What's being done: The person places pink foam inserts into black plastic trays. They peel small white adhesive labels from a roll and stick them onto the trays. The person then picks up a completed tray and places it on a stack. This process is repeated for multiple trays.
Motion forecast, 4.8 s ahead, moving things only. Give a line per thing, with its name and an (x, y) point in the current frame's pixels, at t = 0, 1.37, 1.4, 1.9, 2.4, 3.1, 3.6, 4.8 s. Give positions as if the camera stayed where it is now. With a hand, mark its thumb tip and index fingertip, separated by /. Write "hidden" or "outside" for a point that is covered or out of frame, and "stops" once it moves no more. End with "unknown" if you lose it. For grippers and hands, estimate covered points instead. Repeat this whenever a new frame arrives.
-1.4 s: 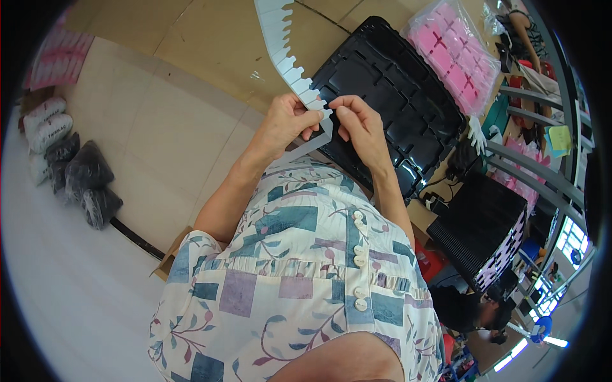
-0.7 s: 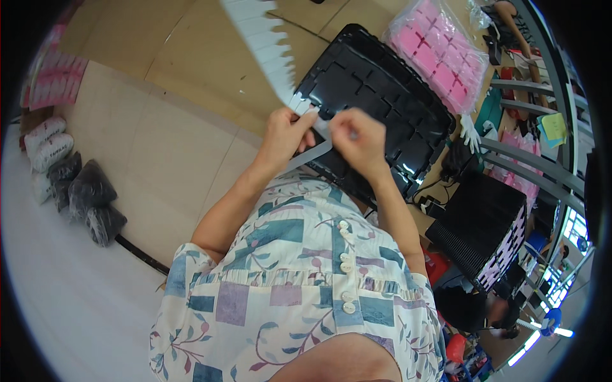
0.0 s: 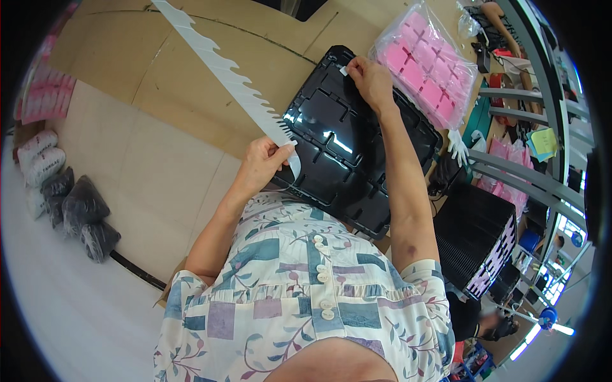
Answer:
white adhesive label strip: (239, 91) (289, 79) (290, 80) (300, 82) (240, 151) (251, 127) (250, 68) (253, 190)
small white adhesive label: hidden (329, 135) (329, 136) (339, 146) (419, 143) hidden hidden hidden
small white adhesive label: hidden hidden hidden hidden (328, 200) (336, 191) (378, 193) (373, 214)
left hand: (291, 148)/(292, 151) (327, 138)/(326, 134) (328, 139)/(327, 135) (334, 137)/(331, 144) (325, 199)/(319, 204) (333, 191)/(328, 194) (356, 172)/(355, 168) (295, 207)/(288, 211)
right hand: (349, 68)/(353, 68) (345, 136)/(342, 133) (342, 137)/(339, 134) (342, 156)/(346, 157) (426, 142)/(428, 143) (416, 139)/(420, 139) (381, 182)/(382, 182) (378, 213)/(380, 211)

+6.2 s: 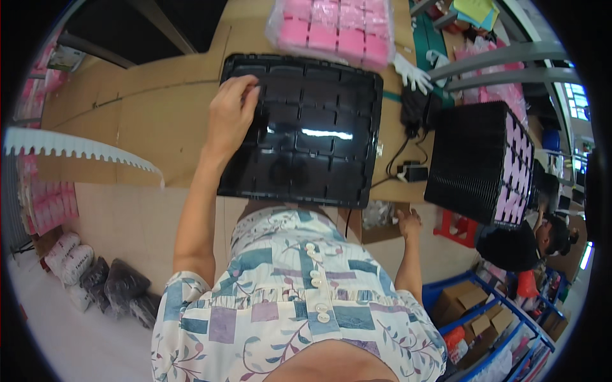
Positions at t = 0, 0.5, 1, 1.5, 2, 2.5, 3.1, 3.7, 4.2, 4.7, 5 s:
pink foam insert sheet: hidden hidden hidden hidden (323, 33) (324, 43) (320, 40) (326, 37) (314, 88) (297, 118) (294, 132)
clear plastic bag of pink foam: (333, 25) (333, 25) (327, 13) (320, 6) (322, 5) (322, 5) (322, 5) (322, 5) (322, 5) (322, 5) hidden
left hand: (254, 90)/(254, 80) (301, 38)/(301, 35) (316, 13)/(310, 13) (293, 8)/(304, 20) (297, 28)/(292, 26) (290, 27)/(283, 28) (285, 9)/(293, 8) (272, 32)/(276, 34) (245, 111)/(244, 113) (229, 148)/(225, 150) (226, 160)/(220, 162)
right hand: (402, 210)/(408, 210) (407, 187)/(406, 182) (327, 18)/(329, 14) (335, 20)/(339, 10) (371, 41)/(358, 36) (363, 48)/(374, 56) (371, 33)/(380, 53) (384, 49)/(382, 48) (368, 133)/(366, 136) (366, 158)/(369, 164) (359, 175)/(365, 182)

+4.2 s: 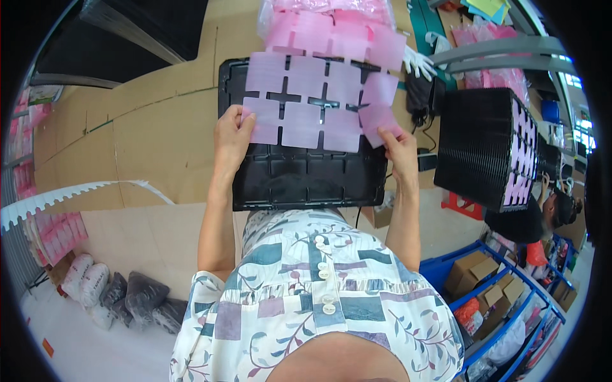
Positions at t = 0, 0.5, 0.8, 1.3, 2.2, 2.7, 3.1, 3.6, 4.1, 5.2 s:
pink foam insert sheet: (323, 86) (308, 119) (305, 133) (309, 142) (307, 148) (308, 148) (308, 146) (309, 147) (308, 145) (309, 139)
left hand: (252, 116)/(251, 118) (240, 157)/(236, 158) (238, 169)/(232, 171) (241, 172)/(235, 174) (241, 170)/(234, 173) (239, 172)/(233, 176) (239, 172)/(234, 177) (240, 171)/(233, 172) (266, 202)/(262, 179) (300, 94)/(297, 88)
right hand: (381, 129)/(378, 131) (380, 155)/(383, 159) (374, 171)/(380, 177) (374, 174)/(380, 179) (374, 174)/(380, 181) (375, 176)/(380, 183) (374, 175)/(380, 182) (374, 173)/(385, 180) (347, 209)/(362, 180) (346, 109)/(348, 107)

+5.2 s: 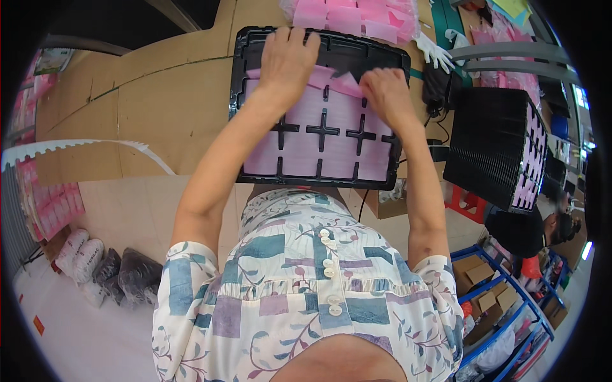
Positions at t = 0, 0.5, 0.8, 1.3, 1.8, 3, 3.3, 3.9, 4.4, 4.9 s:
black plastic tray: (322, 107) (322, 107) (322, 107) (322, 107) (325, 107) (376, 91) (347, 100) (317, 108) stops
pink foam insert sheet: (323, 115) (327, 111) (324, 113) (324, 114) (325, 107) (375, 91) (347, 100) (318, 108) stops
left hand: (319, 68)/(317, 61) (343, 112)/(350, 88) (300, 95)/(290, 67) (289, 90)/(269, 57) (262, 64)/(251, 47) (266, 109)/(247, 75) (255, 118)/(238, 95) (252, 115)/(234, 99) (306, 110)/(286, 79) (306, 113)/(286, 82)
right hand: (364, 90)/(366, 88) (361, 99)/(359, 90) (380, 99)/(381, 81) (385, 91)/(399, 74) (397, 86)/(403, 68) (451, 149)/(460, 136) (430, 138)/(435, 124) (409, 115)/(420, 104) (283, 48)/(282, 38) (276, 56)/(275, 51)

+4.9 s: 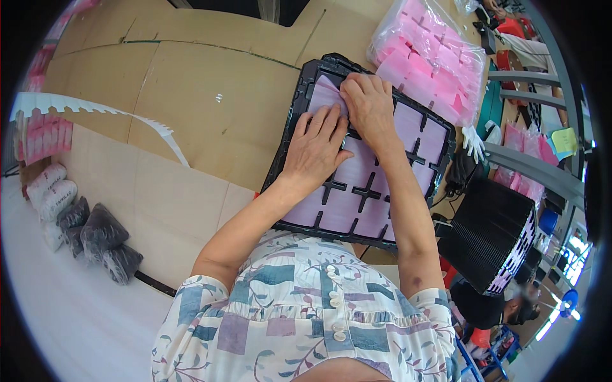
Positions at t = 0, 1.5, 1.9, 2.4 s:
right hand: (344, 90)/(346, 86) (336, 100)/(337, 96) (331, 90)/(336, 82) (345, 103)/(337, 81)

